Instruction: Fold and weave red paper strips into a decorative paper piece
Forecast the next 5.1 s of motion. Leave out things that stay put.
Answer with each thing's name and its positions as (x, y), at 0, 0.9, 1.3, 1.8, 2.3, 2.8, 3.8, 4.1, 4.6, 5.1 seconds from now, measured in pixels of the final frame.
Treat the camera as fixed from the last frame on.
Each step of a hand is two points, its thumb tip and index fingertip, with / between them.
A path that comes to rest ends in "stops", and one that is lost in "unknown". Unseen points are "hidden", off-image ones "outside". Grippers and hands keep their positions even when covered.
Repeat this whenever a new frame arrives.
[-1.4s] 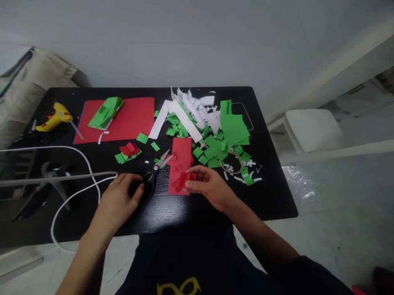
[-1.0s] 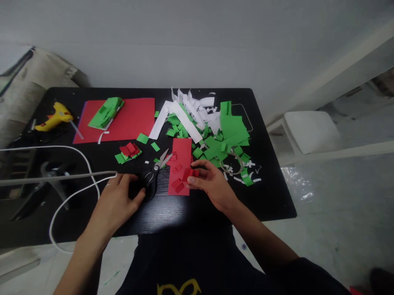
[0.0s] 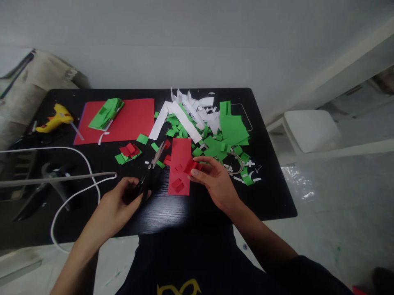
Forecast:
black-handled scissors: (148, 172) (164, 187) (171, 186) stops
left hand: (147, 191)/(140, 185) (166, 204)/(151, 210) (167, 202)/(158, 209) (168, 201)/(158, 209) (169, 200)/(160, 209) (170, 200)/(161, 208) (168, 199)/(161, 207) stops

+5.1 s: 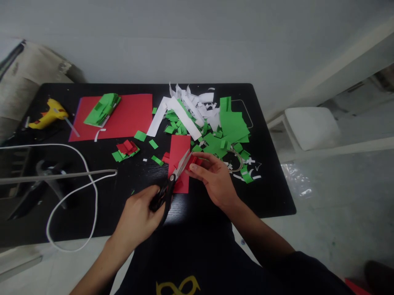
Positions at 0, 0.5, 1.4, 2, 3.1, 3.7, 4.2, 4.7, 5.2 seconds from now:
black-handled scissors: (171, 182) (171, 182) (144, 167) (146, 166) hidden hidden hidden hidden hidden
small folded red paper strip: (194, 162) (194, 162) (190, 167) (188, 167) (181, 121) (181, 134) stops
left hand: (164, 199)/(157, 207) (164, 198)/(157, 207) (141, 183)/(134, 182) (142, 181)/(136, 178) (173, 117)/(172, 121) (168, 128)/(177, 128) (166, 129)/(177, 133) (176, 126)/(175, 132) (176, 129)/(175, 133)
right hand: (189, 166)/(193, 155) (190, 166)/(194, 154) (191, 167)/(192, 158) (194, 159)/(187, 164) (182, 118)/(182, 116) (188, 125)/(185, 123) (185, 125)/(186, 119) (183, 127)/(183, 121) (182, 130)/(182, 122)

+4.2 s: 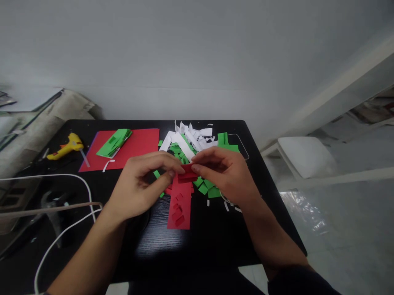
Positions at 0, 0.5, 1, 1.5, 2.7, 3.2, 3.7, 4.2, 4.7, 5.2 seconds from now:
small folded red paper strip: (187, 173) (186, 172) (186, 173) (185, 175) (184, 174) (187, 175) (190, 165) (187, 164) (187, 164) (186, 161)
left hand: (174, 170)/(183, 173) (182, 166)/(181, 170) (182, 168)/(181, 171) (184, 171)/(184, 173) (179, 169)/(178, 172) (179, 170)/(179, 173) (184, 174)/(187, 152) (182, 165)/(179, 162) (180, 166)/(183, 162) (182, 167)/(179, 159)
right hand: (190, 167)/(191, 162) (188, 168)/(188, 163) (187, 171)/(187, 164) (186, 169)/(186, 169) (189, 170)/(189, 169) (189, 169)/(189, 170) (190, 159)/(193, 160) (186, 169)/(189, 158) (183, 179)/(184, 165) (189, 167)/(189, 162)

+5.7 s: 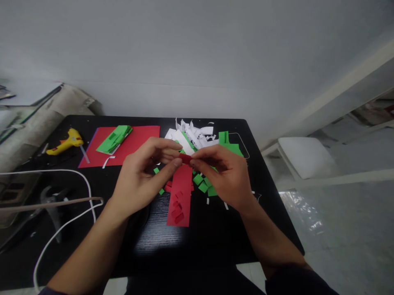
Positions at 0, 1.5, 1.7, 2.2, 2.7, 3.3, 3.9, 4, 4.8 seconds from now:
small folded red paper strip: (186, 160) (186, 157) (186, 156) (184, 157) (181, 159) (183, 164) (189, 152) (192, 152) (188, 153)
left hand: (179, 162)/(180, 149) (175, 161)/(181, 158) (173, 161)/(183, 160) (175, 156)/(174, 152) (172, 152)/(175, 151) (175, 156)/(177, 152) (176, 164)/(176, 146) (180, 168)/(175, 147) (184, 167)/(182, 164)
right hand: (192, 162)/(191, 159) (194, 160)/(194, 153) (195, 160)/(197, 150) (189, 165)/(196, 153) (194, 171)/(183, 166) (183, 179)/(179, 169) (189, 168)/(188, 160) (191, 167)/(189, 158) (191, 167)/(191, 162)

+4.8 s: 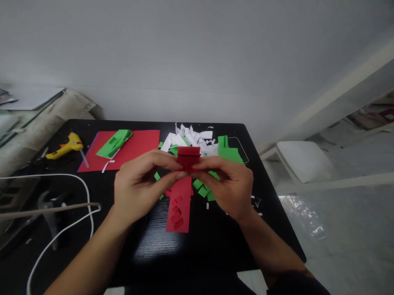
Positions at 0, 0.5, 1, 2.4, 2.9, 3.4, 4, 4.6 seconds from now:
left hand: (184, 172)/(183, 169) (185, 167)/(176, 168) (185, 163)/(177, 155) (186, 164)/(185, 168) (186, 163)/(183, 169) (185, 162)/(182, 168) (186, 163)/(183, 167) (189, 169)/(189, 168)
right hand: (191, 172)/(191, 167) (189, 170)/(201, 163) (189, 165)/(202, 154) (187, 164)/(199, 150) (185, 168)/(195, 151) (185, 169)/(196, 151) (187, 169)/(199, 150) (192, 165)/(193, 159)

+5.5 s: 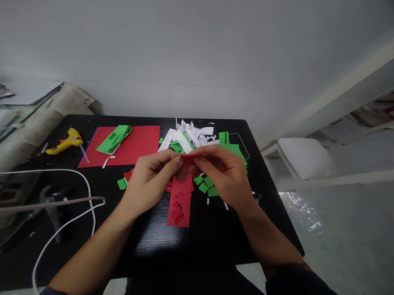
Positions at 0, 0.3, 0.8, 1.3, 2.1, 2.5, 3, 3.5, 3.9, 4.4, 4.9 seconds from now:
small folded red paper strip: (189, 159) (190, 160) (190, 158) (190, 160) (191, 169) (189, 171) (185, 263) (187, 262) (187, 257) (185, 253) (187, 249)
left hand: (183, 158)/(186, 173) (182, 154)/(185, 171) (189, 161)/(190, 161) (187, 163)/(187, 166) (190, 170)/(186, 183) (188, 171)/(182, 186) (185, 276)/(184, 282) (188, 263)/(181, 282) (189, 250)/(180, 273) (190, 260)/(181, 272) (189, 249)/(182, 266)
right hand: (195, 158)/(190, 155) (198, 158)/(190, 155) (190, 162)/(192, 155) (190, 163)/(194, 162) (182, 180)/(192, 197) (184, 186)/(190, 202) (186, 273)/(199, 284) (192, 265)/(201, 285) (188, 258)/(196, 279) (187, 258)/(195, 279) (188, 253)/(195, 272)

